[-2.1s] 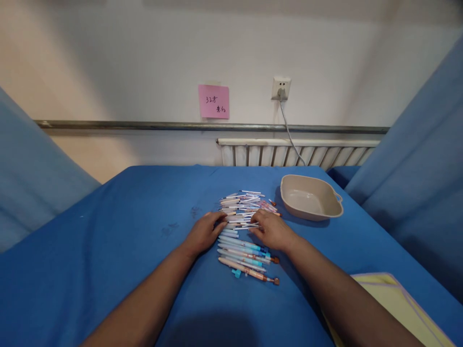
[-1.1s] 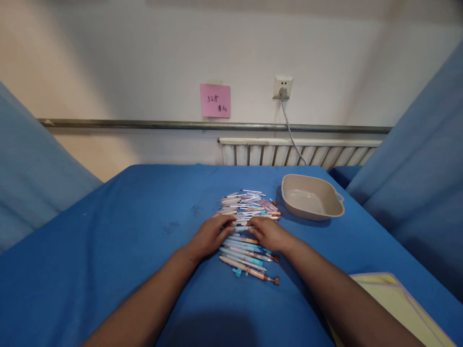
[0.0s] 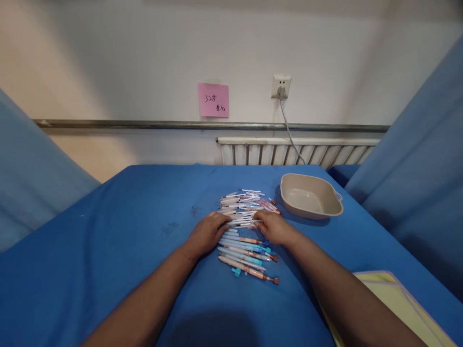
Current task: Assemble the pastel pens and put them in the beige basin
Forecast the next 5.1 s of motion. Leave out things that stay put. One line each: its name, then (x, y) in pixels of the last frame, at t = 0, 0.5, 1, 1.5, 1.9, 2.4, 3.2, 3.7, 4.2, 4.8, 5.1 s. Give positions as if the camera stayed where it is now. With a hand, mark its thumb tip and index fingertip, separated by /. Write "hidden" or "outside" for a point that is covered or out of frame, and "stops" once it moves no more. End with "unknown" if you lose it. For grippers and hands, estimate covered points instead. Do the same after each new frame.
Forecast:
pale blue pen with orange grip: (242, 239) (242, 239) (242, 239) (241, 240) (242, 235) (238, 232) (239, 225) (240, 225) hidden hidden hidden
left hand: (230, 226)/(233, 224) (229, 226)/(231, 223) (225, 224)/(228, 219) (227, 237)/(231, 237) (232, 241)/(237, 237) (235, 235)/(239, 219) (228, 228)/(226, 235) (226, 231)/(227, 230) (230, 232)/(231, 231) (218, 220)/(219, 218) (230, 232)/(234, 223)
right hand: (256, 224)/(253, 223) (253, 229)/(256, 229) (258, 228)/(257, 223) (248, 241)/(247, 242) (254, 236)/(249, 235) (245, 235)/(243, 236) (251, 229)/(248, 229) (257, 229)/(255, 228) (249, 235)/(249, 233) (252, 232)/(250, 232) (248, 243)/(247, 238)

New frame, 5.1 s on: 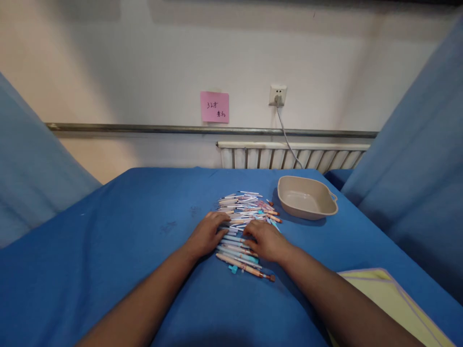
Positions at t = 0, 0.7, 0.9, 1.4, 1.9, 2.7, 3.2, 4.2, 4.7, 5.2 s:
light blue pen with blue grip: (237, 244) (237, 244) (237, 244) (237, 244) (237, 244) (238, 243) (239, 233) stops
light blue pen with teal charm: (237, 238) (239, 233) (239, 231) (238, 228) (240, 229) hidden hidden hidden hidden hidden
left hand: (228, 231)/(232, 222) (234, 232)/(234, 236) (234, 232)/(237, 225) (225, 227)/(229, 222) (229, 234)/(230, 233) (226, 231)/(229, 229) (232, 237)/(234, 233) (231, 231)/(235, 218) (223, 226)/(228, 223) (230, 239)/(234, 229)
right hand: (245, 241)/(245, 237) (247, 235)/(243, 234) (247, 235)/(244, 233) (251, 232)/(247, 230) (252, 231)/(250, 229) (247, 245)/(246, 242) (249, 235)/(244, 234) (248, 236)/(243, 235) (254, 233)/(250, 231) (253, 239)/(250, 233)

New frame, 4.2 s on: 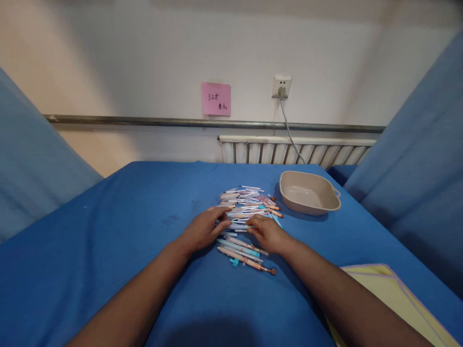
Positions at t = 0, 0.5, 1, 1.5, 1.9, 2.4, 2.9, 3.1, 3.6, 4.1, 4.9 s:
lavender pen with brown charm: (246, 245) (246, 245) (246, 245) (246, 245) (246, 245) (246, 245) (246, 245) (242, 242) (241, 236) (239, 234) (240, 230)
left hand: (231, 225)/(235, 212) (224, 220)/(228, 218) (231, 233)/(235, 223) (231, 232)/(236, 222) (232, 214)/(236, 208) (236, 225)/(240, 222) (234, 220)/(236, 220) (232, 226)/(236, 223) (234, 234)/(233, 239) (235, 236)/(238, 219) (236, 236)/(240, 214)
right hand: (248, 230)/(244, 229) (255, 227)/(250, 226) (253, 233)/(250, 227) (250, 227)/(249, 223) (252, 217)/(251, 214) (249, 224)/(248, 222) (258, 223)/(254, 214) (248, 246)/(244, 241) (246, 240)/(247, 242) (246, 237)/(245, 238) (247, 235)/(247, 235)

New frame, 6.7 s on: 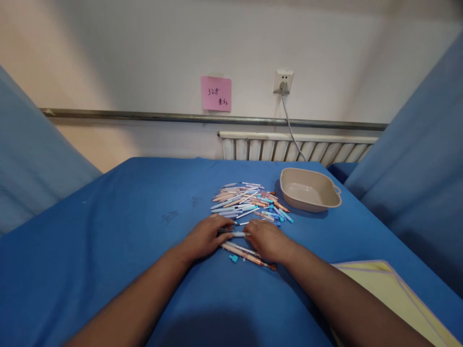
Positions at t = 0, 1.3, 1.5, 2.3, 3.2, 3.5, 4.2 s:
peach pen with brown charm: (246, 255) (246, 255) (246, 255) (245, 245) (247, 242) stops
pale grey-blue pen: (244, 250) (244, 250) (244, 250) (242, 240) (240, 230) stops
left hand: (232, 235)/(236, 227) (231, 231)/(237, 221) (227, 229)/(230, 222) (232, 239)/(237, 231) (232, 228)/(238, 221) (232, 231)/(239, 222) (235, 237)/(239, 215)
right hand: (248, 237)/(245, 236) (248, 232)/(247, 232) (258, 226)/(255, 227) (244, 245)/(244, 242) (247, 232)/(244, 233) stops

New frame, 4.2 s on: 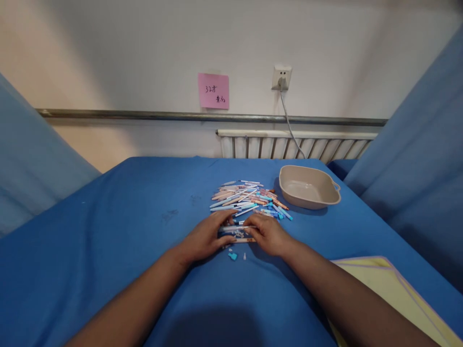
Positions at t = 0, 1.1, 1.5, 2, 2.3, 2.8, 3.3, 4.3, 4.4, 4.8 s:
peach pen with brown charm: (246, 240) (246, 240) (246, 240) (246, 240) (246, 240) (243, 232) (243, 230) (248, 231) (257, 228) (253, 232)
pale grey-blue pen: (238, 227) (249, 223) (250, 224) (247, 229) (247, 229) hidden hidden hidden hidden hidden
left hand: (234, 235)/(238, 213) (228, 227)/(221, 230) (228, 232)/(223, 230) (239, 237)/(245, 236) (232, 229)/(237, 224) (237, 233)/(237, 233) (232, 226)/(237, 221) (235, 234)/(237, 225) (233, 234)/(236, 225) (230, 227)/(233, 222)
right hand: (246, 229)/(244, 231) (267, 221)/(263, 221) (270, 223)/(264, 222) (273, 220)/(269, 220) (256, 235)/(254, 229) (250, 235)/(249, 236) (251, 233)/(249, 233) (258, 229)/(257, 228) (258, 229)/(256, 229) (251, 233)/(252, 232)

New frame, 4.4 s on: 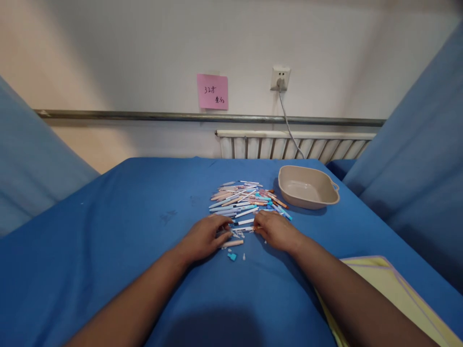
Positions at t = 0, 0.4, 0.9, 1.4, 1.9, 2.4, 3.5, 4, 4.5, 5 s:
left hand: (232, 234)/(235, 226) (229, 227)/(232, 223) (225, 223)/(228, 221) (194, 200)/(195, 203) (193, 198)/(190, 210) (197, 199)/(190, 211) (171, 145)/(191, 175) (180, 146)/(199, 179) (188, 147)/(204, 180) (231, 178)/(225, 197)
right hand: (257, 230)/(256, 229) (250, 234)/(251, 233) (269, 214)/(269, 215) (271, 210)/(273, 215) (268, 211)/(270, 214) (268, 210)/(271, 214) (324, 141)/(299, 168) (321, 143)/(296, 170) (316, 143)/(294, 172) (259, 169)/(261, 190)

